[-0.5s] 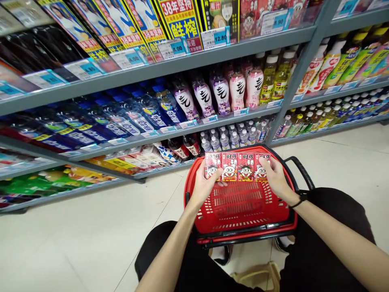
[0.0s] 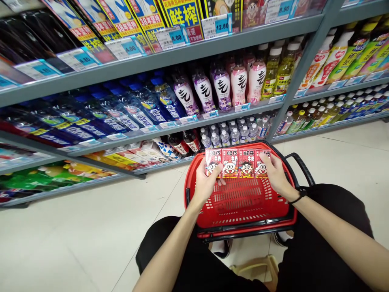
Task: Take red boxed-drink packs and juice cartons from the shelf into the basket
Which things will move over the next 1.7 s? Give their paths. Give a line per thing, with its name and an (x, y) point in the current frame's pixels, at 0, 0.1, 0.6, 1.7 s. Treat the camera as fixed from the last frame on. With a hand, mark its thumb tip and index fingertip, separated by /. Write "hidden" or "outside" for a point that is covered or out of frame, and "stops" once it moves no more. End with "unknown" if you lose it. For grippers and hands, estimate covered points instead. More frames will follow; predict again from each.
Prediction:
red boxed-milk four-pack: (238, 163) (238, 164) (237, 164) (243, 173)
left hand: (225, 165)/(217, 161) (225, 165)/(217, 162) (224, 167)/(216, 163) (232, 183)/(225, 165)
right hand: (259, 154)/(256, 160) (258, 154)/(257, 160) (260, 153)/(258, 162) (261, 185)/(264, 165)

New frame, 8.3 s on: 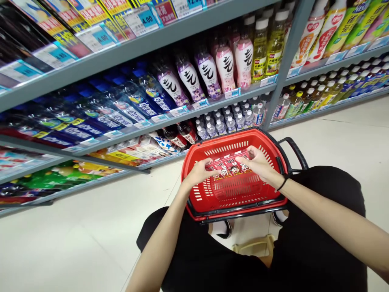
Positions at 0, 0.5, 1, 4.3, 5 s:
red boxed-milk four-pack: (229, 165) (223, 159) (230, 158) (223, 167) (223, 167)
left hand: (221, 171)/(216, 166) (213, 164)/(208, 157) (219, 164)/(219, 154) unknown
right hand: (235, 158)/(246, 155) (245, 161)/(246, 151) (250, 159)/(251, 154) outside outside

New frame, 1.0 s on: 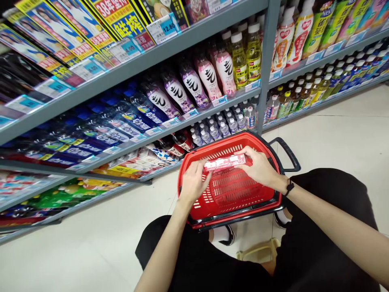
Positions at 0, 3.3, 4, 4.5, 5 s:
red boxed-milk four-pack: (225, 163) (221, 171) stops
red boxed-milk four-pack: hidden outside outside (239, 99) (206, 170)
right hand: (237, 164)/(237, 158) outside outside (233, 106)/(241, 93) (208, 165)/(214, 160)

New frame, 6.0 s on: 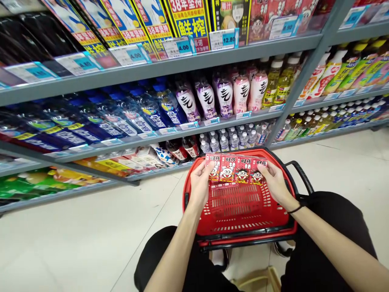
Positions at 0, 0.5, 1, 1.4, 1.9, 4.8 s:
red boxed-milk four-pack: (236, 170) (234, 171) (233, 172) (237, 168) (238, 165) (231, 191)
left hand: (215, 162)/(215, 157) (214, 165)/(214, 160) (216, 166)/(214, 161) (223, 177)/(216, 164) (224, 175)/(218, 163) (218, 169)/(231, 174)

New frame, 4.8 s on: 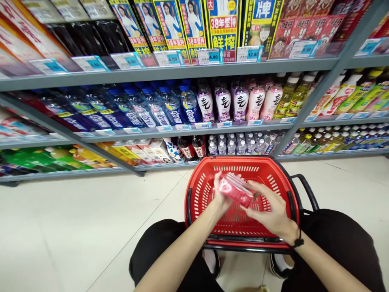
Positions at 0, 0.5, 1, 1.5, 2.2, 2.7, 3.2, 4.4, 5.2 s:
red boxed-milk four-pack: (236, 190) (249, 172) (241, 181) (238, 180) (249, 182) (251, 176) (254, 182) (247, 198) (232, 194)
left hand: (225, 168)/(237, 175) (234, 174)/(231, 169) (225, 169)/(219, 181) (220, 174)/(223, 171) (244, 195)/(231, 163) (235, 184)/(221, 156) (249, 199)/(239, 165) (237, 209)/(240, 197) (226, 197)/(225, 191)
right hand: (244, 207)/(248, 184) (270, 177)/(274, 158) (263, 180)/(263, 181) (260, 188)/(260, 171) (265, 173)/(256, 177) (270, 175)/(269, 163) (271, 169)/(265, 174) (260, 196)/(255, 194) (279, 202)/(275, 203)

